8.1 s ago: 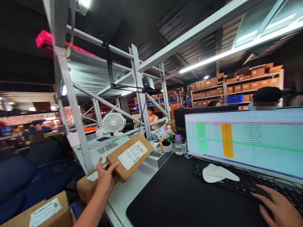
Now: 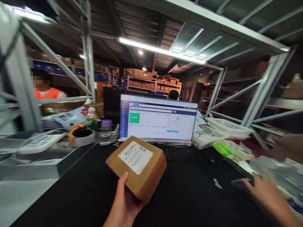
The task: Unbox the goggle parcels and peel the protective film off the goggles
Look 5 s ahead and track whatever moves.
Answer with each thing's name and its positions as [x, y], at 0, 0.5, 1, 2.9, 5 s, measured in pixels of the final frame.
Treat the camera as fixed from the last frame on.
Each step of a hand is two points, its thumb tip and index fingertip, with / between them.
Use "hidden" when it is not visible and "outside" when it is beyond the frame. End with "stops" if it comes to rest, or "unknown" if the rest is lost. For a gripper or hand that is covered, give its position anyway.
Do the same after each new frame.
taped cardboard parcel with shipping label: [136, 167] [150, 169] [155, 175] [95, 136] hidden
gray handheld barcode scanner: [246, 187] [256, 201] [225, 190] [264, 188] [264, 188]
left hand: [128, 173]/[135, 171] [147, 177]/[144, 175] [154, 189]/[136, 173] [89, 130]/[88, 137] unknown
right hand: [244, 178]/[248, 178] [245, 196]/[251, 200] [219, 210]/[213, 194] [193, 178]/[186, 171] [200, 172]/[196, 162]

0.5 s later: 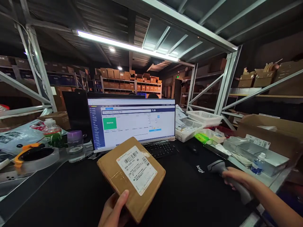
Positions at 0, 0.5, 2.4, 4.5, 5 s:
taped cardboard parcel with shipping label: [132, 177] [138, 181] [48, 157] hidden [72, 164]
gray handheld barcode scanner: [228, 177] [200, 177] [231, 164] stops
left hand: [127, 186]/[126, 184] [137, 197]/[116, 185] [33, 152]/[36, 161] unknown
right hand: [220, 174]/[224, 176] [197, 196]/[193, 183] [179, 172]/[171, 166] [184, 164]/[180, 155] unknown

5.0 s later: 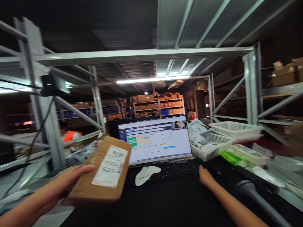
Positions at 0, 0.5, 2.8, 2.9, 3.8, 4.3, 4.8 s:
taped cardboard parcel with shipping label: [102, 172] outside hidden [125, 226] outside outside outside
black utility knife: [202, 170] [206, 169] [158, 173] [147, 178] [153, 181] [157, 182] [133, 174]
left hand: [94, 166]/[94, 166] outside/[132, 191] unknown

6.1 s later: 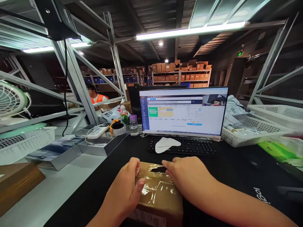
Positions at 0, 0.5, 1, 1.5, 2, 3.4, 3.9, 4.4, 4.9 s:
taped cardboard parcel with shipping label: [155, 194] [155, 197] [157, 195] [156, 195] [155, 197] [144, 190] [143, 188] [125, 199] [123, 193]
black utility knife: [160, 170] [152, 176] [152, 175] [153, 174] [161, 179] [171, 159] [176, 164] [167, 191] [172, 175]
left hand: [144, 176]/[139, 175] [143, 180]/[140, 167] [144, 183]/[139, 178] [140, 190]/[141, 164] [144, 195]/[140, 180] unknown
right hand: [172, 169]/[166, 166] [170, 177]/[168, 181] [209, 178]/[201, 183] [167, 177]/[160, 171] [178, 182]/[176, 185] [168, 165]/[166, 163] [172, 172]/[168, 164] [168, 203]/[162, 183] [176, 179]/[170, 182]

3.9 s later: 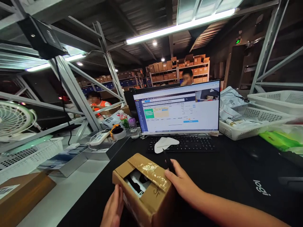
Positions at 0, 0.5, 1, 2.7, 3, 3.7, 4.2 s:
taped cardboard parcel with shipping label: [143, 189] [128, 200] [126, 195] [124, 183] [124, 192] [135, 184] [139, 184]
black utility knife: [169, 164] [158, 191] [164, 175] [220, 138] hidden hidden hidden
right hand: [164, 172]/[162, 164] [156, 203]/[155, 184] [167, 178]/[162, 182] [215, 139]/[217, 136] [214, 139]/[215, 139] [126, 215]/[118, 211] [146, 189]/[140, 171]

